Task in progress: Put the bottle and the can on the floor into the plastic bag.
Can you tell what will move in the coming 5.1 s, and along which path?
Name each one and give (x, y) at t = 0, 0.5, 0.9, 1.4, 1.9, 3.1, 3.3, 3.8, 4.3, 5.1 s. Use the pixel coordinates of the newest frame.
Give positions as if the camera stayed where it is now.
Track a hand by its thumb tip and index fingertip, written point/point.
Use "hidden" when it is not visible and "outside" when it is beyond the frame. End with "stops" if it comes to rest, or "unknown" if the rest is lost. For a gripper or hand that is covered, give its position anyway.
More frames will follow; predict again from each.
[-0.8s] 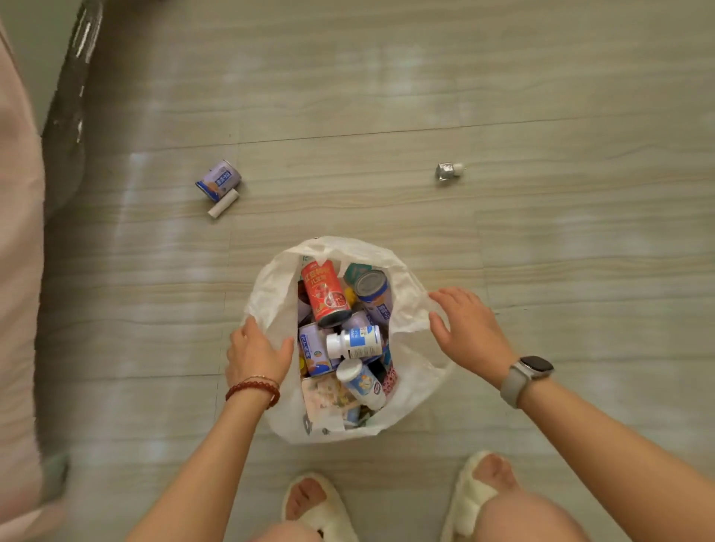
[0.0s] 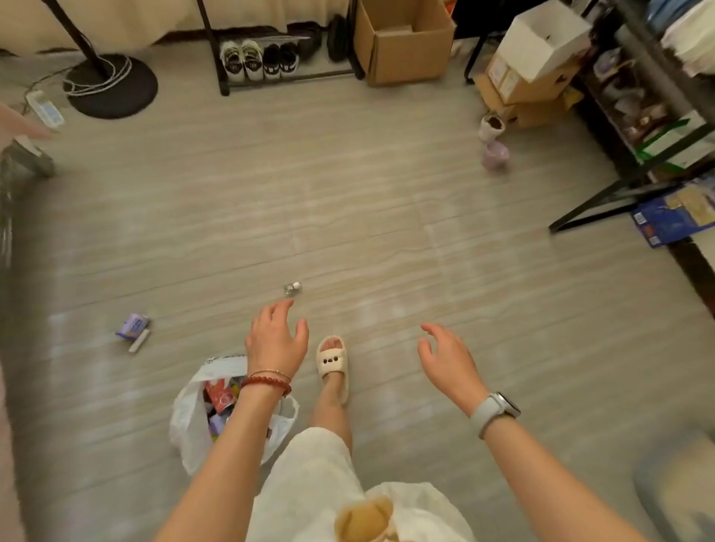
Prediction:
small clear glass bottle with white cap: (293, 288) (293, 288) (293, 288) (293, 288) (289, 291) (226, 403) (239, 419) hidden hidden hidden
left hand: (300, 318)/(290, 298) (230, 181)/(217, 177) (211, 236)/(203, 250) (285, 272)/(284, 283) (290, 289)/(293, 293) (237, 398)/(239, 396) (224, 390)/(228, 397) (139, 364)/(138, 373) (131, 332)/(134, 337) (132, 341)/(140, 339)
right hand: (422, 341)/(421, 325) (313, 145)/(309, 140) (233, 153)/(224, 160) (277, 245)/(265, 252) (286, 270)/(275, 280) (203, 361)/(197, 373) (195, 363)/(189, 375) (101, 321)/(98, 330) (98, 303)/(94, 309) (130, 318)/(116, 319)

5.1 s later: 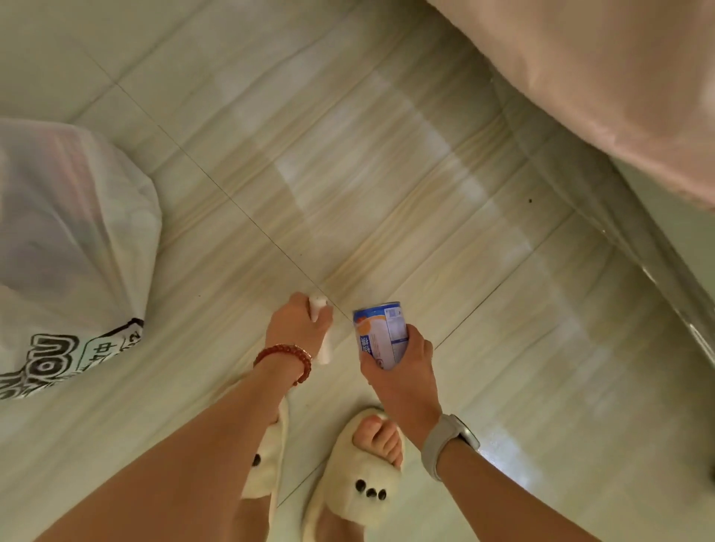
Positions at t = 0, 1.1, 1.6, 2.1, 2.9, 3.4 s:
purple and blue can: (382, 333) outside (28, 194) (113, 184) (113, 184) hidden
slim white tube: (322, 329) outside outside outside hidden hidden
white plastic bag of containers: (69, 257) (69, 257) (69, 257) (73, 273) outside outside
left hand: (327, 300)/(316, 309) outside outside outside unknown
right hand: (360, 352)/(394, 325) outside outside outside unknown

